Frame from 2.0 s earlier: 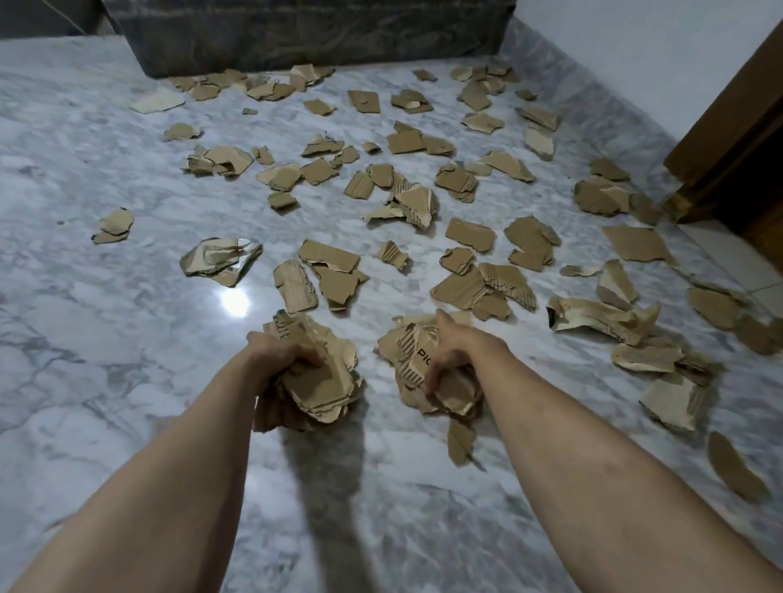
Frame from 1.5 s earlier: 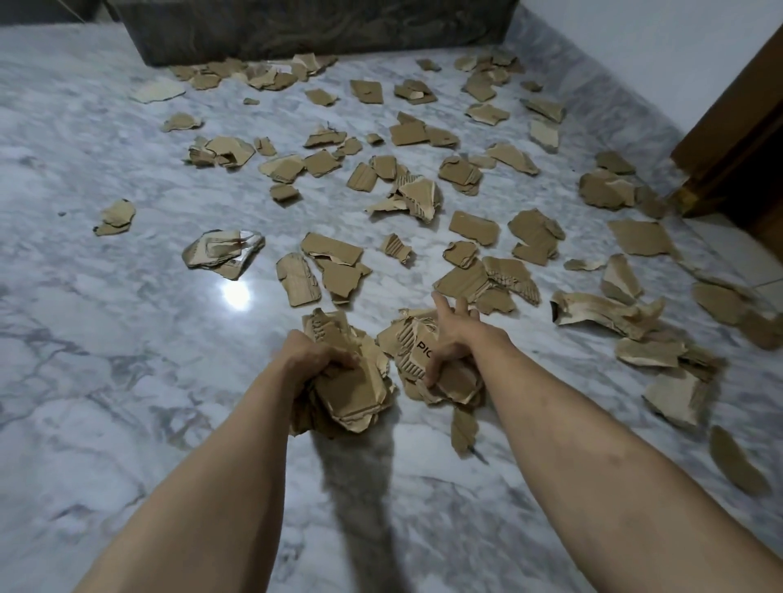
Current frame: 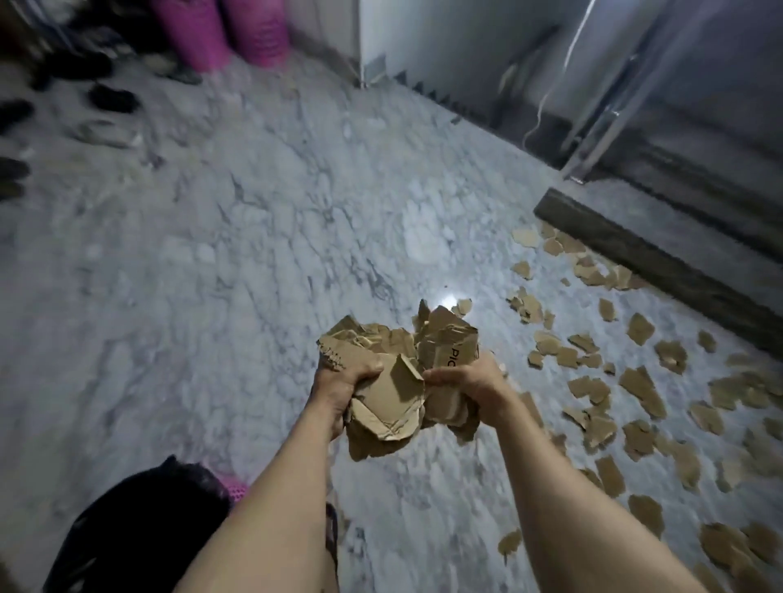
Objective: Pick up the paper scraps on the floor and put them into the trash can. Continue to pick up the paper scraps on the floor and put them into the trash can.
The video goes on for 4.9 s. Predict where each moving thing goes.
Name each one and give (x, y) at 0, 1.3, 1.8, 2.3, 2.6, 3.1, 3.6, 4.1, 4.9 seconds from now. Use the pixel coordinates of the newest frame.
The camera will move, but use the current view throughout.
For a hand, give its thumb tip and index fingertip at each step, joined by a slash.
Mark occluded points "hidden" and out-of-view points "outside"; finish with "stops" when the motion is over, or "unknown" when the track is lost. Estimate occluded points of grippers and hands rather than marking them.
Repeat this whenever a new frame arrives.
bunch of brown cardboard scraps: (379, 389) (143, 572) (143, 572) hidden hidden hidden hidden hidden hidden
bunch of cardboard scraps with black lettering: (448, 364) (174, 541) (174, 541) hidden hidden hidden hidden hidden hidden
bunch of pale and brown cardboard scraps: (526, 307) (526, 307) (526, 307) (526, 307) (526, 307) (456, 399) (493, 397) (481, 357) (478, 349)
stack of flat brown cardboard scraps: (557, 351) (557, 351) (557, 351) (557, 351) (557, 351) (557, 351) (520, 418) (523, 397) (526, 401)
left hand: (385, 372)/(374, 360) (96, 587)/outside (231, 453)/(217, 455) (513, 404)/(489, 388) (533, 396)/(515, 378) (492, 373)/(504, 351) (508, 381)/(515, 359) (493, 346)/(494, 332) (494, 341)/(490, 322)
right hand: (425, 385)/(434, 366) (141, 558)/(167, 508) (240, 453)/(254, 439) (523, 419)/(528, 425) (558, 418)/(561, 426) (492, 377)/(503, 377) (500, 391)/(527, 393) (523, 388)/(523, 389) (540, 390)/(544, 406)

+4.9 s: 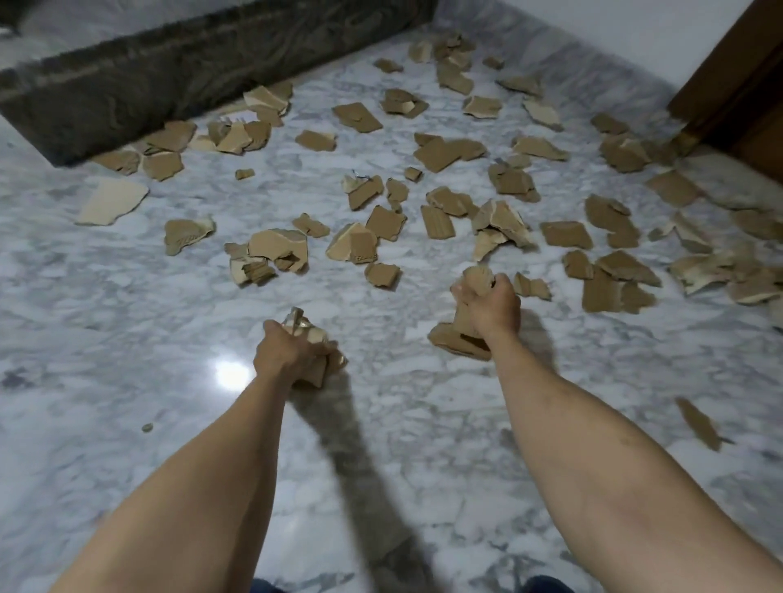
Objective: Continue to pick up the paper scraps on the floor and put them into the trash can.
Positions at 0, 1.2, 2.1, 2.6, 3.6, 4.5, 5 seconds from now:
bunch of pale and brown cardboard scraps: (312, 351) (383, 294) (293, 352) (287, 263) (273, 284) (274, 256) (213, 240)
stack of flat brown cardboard scraps: (471, 314) (494, 359) (384, 306) (352, 244) (368, 235) (366, 234) (307, 236)
left hand: (333, 340)/(286, 334) (404, 300)/(379, 286) (310, 351)/(285, 343) (303, 257)/(261, 221) (277, 269)/(244, 274) (281, 242)/(261, 245) (207, 226)/(181, 224)
right hand: (459, 283)/(485, 286) (472, 342)/(499, 338) (362, 303)/(388, 281) (329, 245)/(367, 204) (346, 226)/(370, 224) (348, 230)/(377, 213) (292, 233)/(317, 217)

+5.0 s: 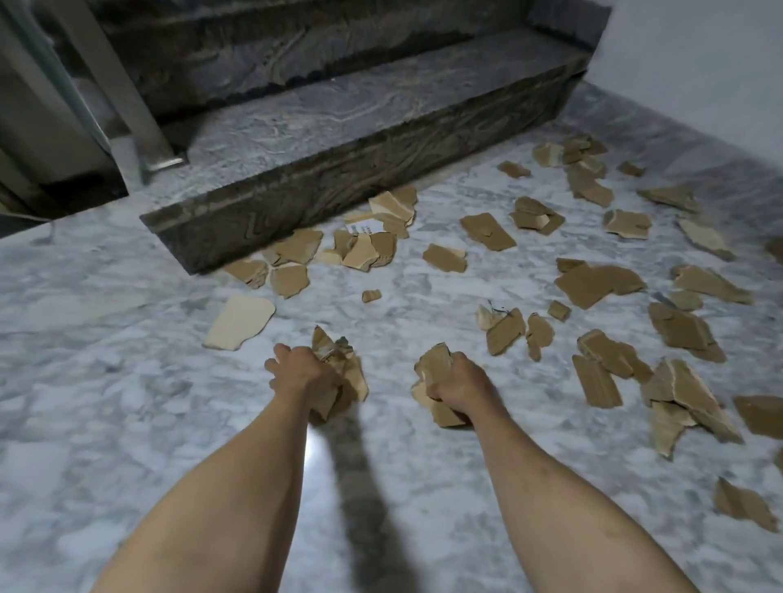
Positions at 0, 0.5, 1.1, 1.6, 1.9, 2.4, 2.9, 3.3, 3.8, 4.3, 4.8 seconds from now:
bunch of pale and brown cardboard scraps: (335, 375) (358, 373) (422, 353) (414, 349) (404, 351) (346, 333) (279, 330) (283, 324) (282, 312) (316, 268) (311, 276)
stack of flat brown cardboard scraps: (440, 384) (489, 343) (489, 343) (494, 339) (495, 331) (458, 343) (372, 308) (361, 309) (360, 255) (356, 253) (369, 263)
left hand: (339, 372)/(311, 367) (361, 373)/(342, 363) (437, 355)/(416, 337) (427, 342)/(390, 324) (420, 348)/(383, 335) (361, 329)/(334, 329) (288, 331)/(250, 319) (289, 326)/(262, 314) (293, 320)/(261, 273) (333, 261)/(303, 264) (321, 279)/(293, 259)
right hand: (429, 386)/(452, 361) (472, 334)/(513, 320) (477, 344)/(493, 333) (479, 344)/(513, 317) (482, 337)/(500, 320) (447, 350)/(466, 325) (360, 313)/(380, 274) (345, 314)/(365, 302) (341, 250)/(389, 238) (349, 249)/(373, 236) (350, 271)/(359, 267)

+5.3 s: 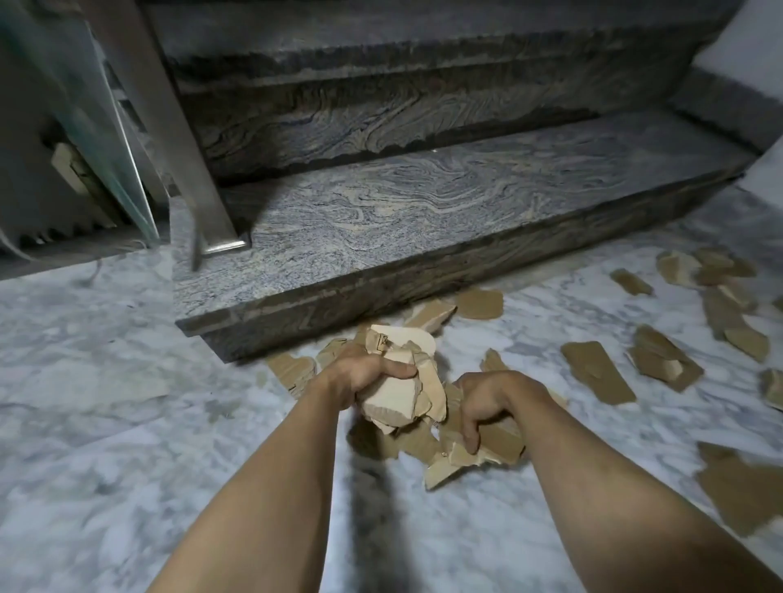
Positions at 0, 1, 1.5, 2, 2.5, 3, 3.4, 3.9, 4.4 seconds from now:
bunch of pale and brown cardboard scraps: (399, 381) (306, 390) (287, 400) (283, 405) (295, 385) (296, 384) (304, 390) (353, 392) (397, 368)
stack of flat brown cardboard scraps: (477, 430) (387, 436) (409, 346) (328, 366) (358, 359) (351, 361) (374, 349) (418, 338) (476, 313)
left hand: (412, 376)/(399, 366) (327, 382)/(304, 377) (298, 394)/(289, 375) (294, 390)/(298, 385) (313, 373)/(279, 373) (310, 372)/(284, 367) (315, 390)/(307, 386) (366, 381)/(352, 381) (407, 363)/(399, 357)
right hand: (473, 451)/(465, 406) (386, 466)/(388, 403) (388, 363)/(402, 334) (305, 379)/(313, 361) (335, 361)/(379, 334) (327, 369)/(375, 338) (349, 355)/(372, 339) (398, 350)/(442, 312) (454, 319)/(483, 286)

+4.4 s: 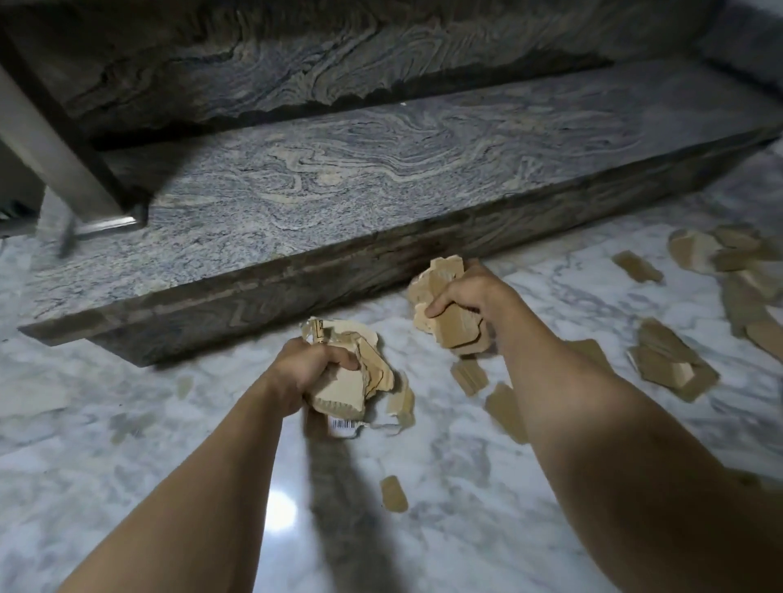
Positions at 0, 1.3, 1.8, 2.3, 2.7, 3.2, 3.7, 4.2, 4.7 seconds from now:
bunch of pale and brown cardboard scraps: (346, 377) (414, 480) (472, 383) (473, 379) (397, 397) (493, 422) outside outside outside
stack of flat brown cardboard scraps: (449, 307) (507, 438) (589, 396) (589, 395) (465, 538) (574, 544) outside outside outside
left hand: (357, 371)/(350, 361) (441, 487)/(427, 457) (502, 381)/(470, 359) (499, 379)/(471, 362) (422, 397)/(400, 382) (523, 428)/(501, 407) outside outside outside
right hand: (420, 316)/(460, 273) (497, 463)/(530, 407) (567, 395)/(612, 372) (560, 394)/(598, 368) (460, 573)/(446, 465) (553, 561)/(586, 498) outside outside outside

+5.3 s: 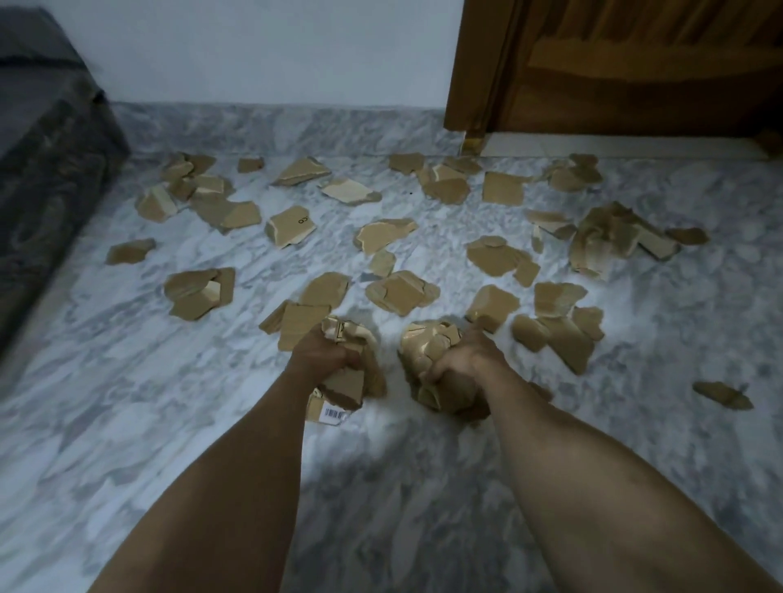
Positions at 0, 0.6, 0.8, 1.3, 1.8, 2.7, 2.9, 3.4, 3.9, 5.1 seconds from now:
bunch of pale and brown cardboard scraps: (345, 370) (302, 340) (305, 338) (362, 345) (434, 363) (480, 334) (495, 334) (458, 324) (452, 333) (495, 284)
stack of flat brown cardboard scraps: (438, 364) (394, 303) (384, 304) (464, 297) (560, 365) (544, 348) (550, 357) (576, 309) (536, 314) (583, 332)
left hand: (362, 363)/(356, 341) (325, 333)/(299, 315) (326, 331)/(298, 316) (375, 342)/(381, 321) (449, 366)/(434, 323) (508, 336)/(479, 318) (524, 344)/(499, 321) (484, 323)/(466, 306) (476, 327)/(447, 292) (526, 282)/(498, 271)
right hand: (421, 375)/(470, 328) (377, 301)/(429, 261) (360, 313)/(393, 292) (442, 296)/(457, 290) (547, 361)/(557, 345) (536, 338)/(559, 322) (536, 343)/(560, 329) (558, 306)/(571, 286) (527, 310)/(553, 279) (568, 329)/(623, 307)

